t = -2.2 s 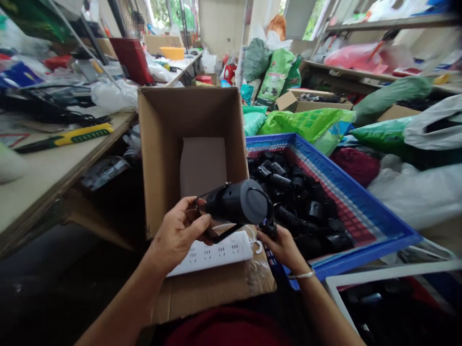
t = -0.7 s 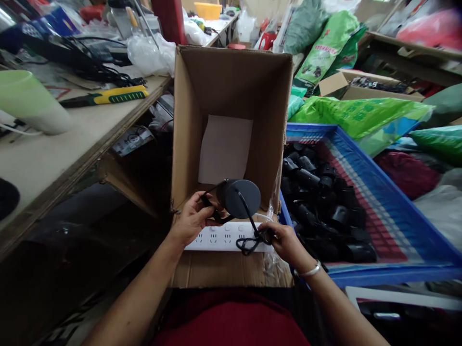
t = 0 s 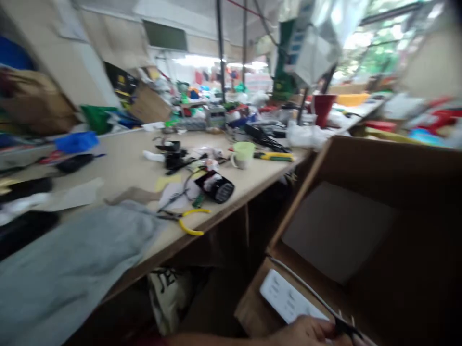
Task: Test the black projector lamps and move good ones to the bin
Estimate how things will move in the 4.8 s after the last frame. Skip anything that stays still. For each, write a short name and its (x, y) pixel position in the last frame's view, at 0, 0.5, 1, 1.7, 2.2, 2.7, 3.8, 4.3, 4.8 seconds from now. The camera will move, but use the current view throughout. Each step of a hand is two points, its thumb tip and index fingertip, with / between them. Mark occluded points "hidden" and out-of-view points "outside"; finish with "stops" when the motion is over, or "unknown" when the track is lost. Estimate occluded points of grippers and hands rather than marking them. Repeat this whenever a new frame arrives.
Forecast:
black projector lamp with cord: hidden hidden hidden outside outside outside (297, 345) hidden hidden
yellow-handled pliers: (183, 220) (180, 218) (263, 218) outside outside outside outside (197, 241) (173, 221)

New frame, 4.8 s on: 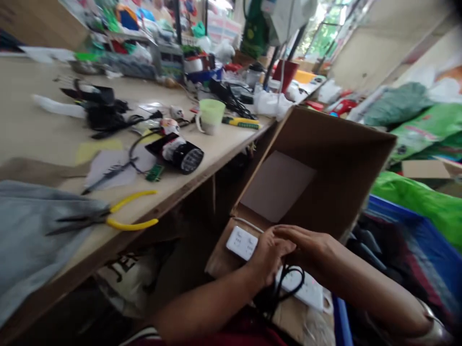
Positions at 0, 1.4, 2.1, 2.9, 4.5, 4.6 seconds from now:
black projector lamp with cord: hidden (289, 315) (294, 254) (303, 264) (343, 294) (347, 296)
left hand: (301, 239)/(295, 225) (267, 313)/(260, 305) (284, 244)/(281, 238) (297, 249)/(293, 248) (331, 312)/(341, 291) (335, 321)/(348, 299)
right hand: (293, 248)/(267, 236) (339, 300)/(333, 292) (321, 299)/(309, 283) (315, 297)/(306, 282) (350, 331)/(317, 298) (348, 328)/(317, 294)

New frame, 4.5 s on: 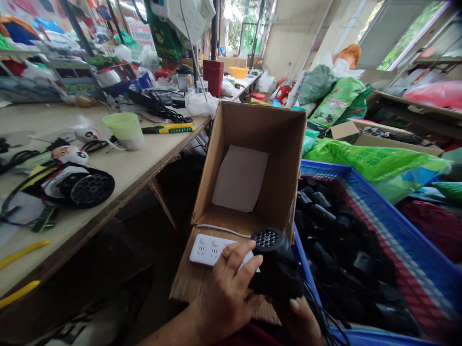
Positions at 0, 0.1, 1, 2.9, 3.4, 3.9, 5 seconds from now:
black projector lamp with cord: (276, 263) (279, 264) hidden (285, 265) (300, 264) (315, 263) (366, 323)
left hand: (261, 287)/(263, 264) (264, 294)/(267, 270) (263, 305)/(243, 230) (267, 275)/(260, 244) unknown

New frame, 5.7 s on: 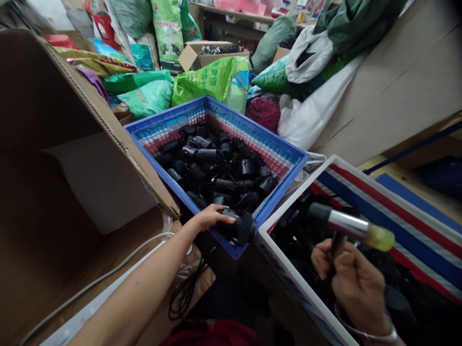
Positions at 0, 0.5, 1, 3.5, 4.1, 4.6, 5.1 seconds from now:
black projector lamp with cord: (235, 226) (238, 223) (255, 248) hidden hidden (123, 317) (143, 307)
black-handled mallet with yellow tip: (336, 252) (302, 254) (300, 249) hidden hidden hidden hidden
left hand: (235, 222)/(234, 210) (237, 217)/(233, 212) (248, 277)/(240, 227) unknown
right hand: (323, 251)/(308, 249) (291, 244)/(291, 250) (278, 264)/(283, 216) unknown

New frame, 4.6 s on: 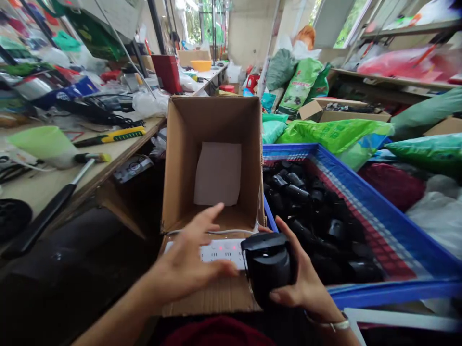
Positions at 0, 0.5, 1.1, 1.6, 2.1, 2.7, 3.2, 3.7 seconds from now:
black projector lamp with cord: (269, 267) (256, 272) (253, 266) (255, 257) (246, 262) (237, 250) (227, 228) (218, 216)
left hand: (231, 260)/(220, 208) (244, 289)/(248, 266) (229, 279)/(249, 259) (233, 269)/(246, 258) (222, 267)/(225, 252) (214, 261)/(214, 245) (205, 244)/(199, 232) (198, 232)/(192, 225)
right hand: (270, 293)/(276, 220) (252, 299)/(258, 252) (254, 287)/(262, 248) (249, 271)/(262, 246) (315, 299)/(293, 272) (280, 314)/(271, 297) (279, 274)/(284, 275) (242, 249)/(242, 251)

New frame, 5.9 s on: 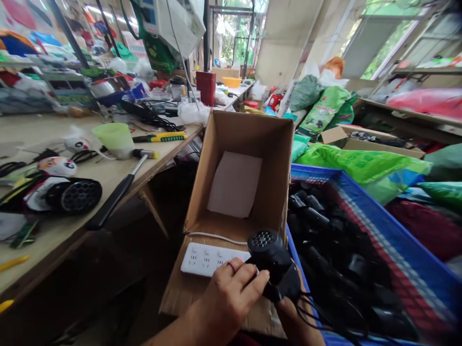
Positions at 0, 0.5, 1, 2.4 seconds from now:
black projector lamp with cord: (273, 262) (285, 271) (273, 261) (254, 259)
left hand: (257, 289)/(270, 274) (288, 315)/(258, 245) (267, 281)/(254, 240) (240, 254)/(264, 266)

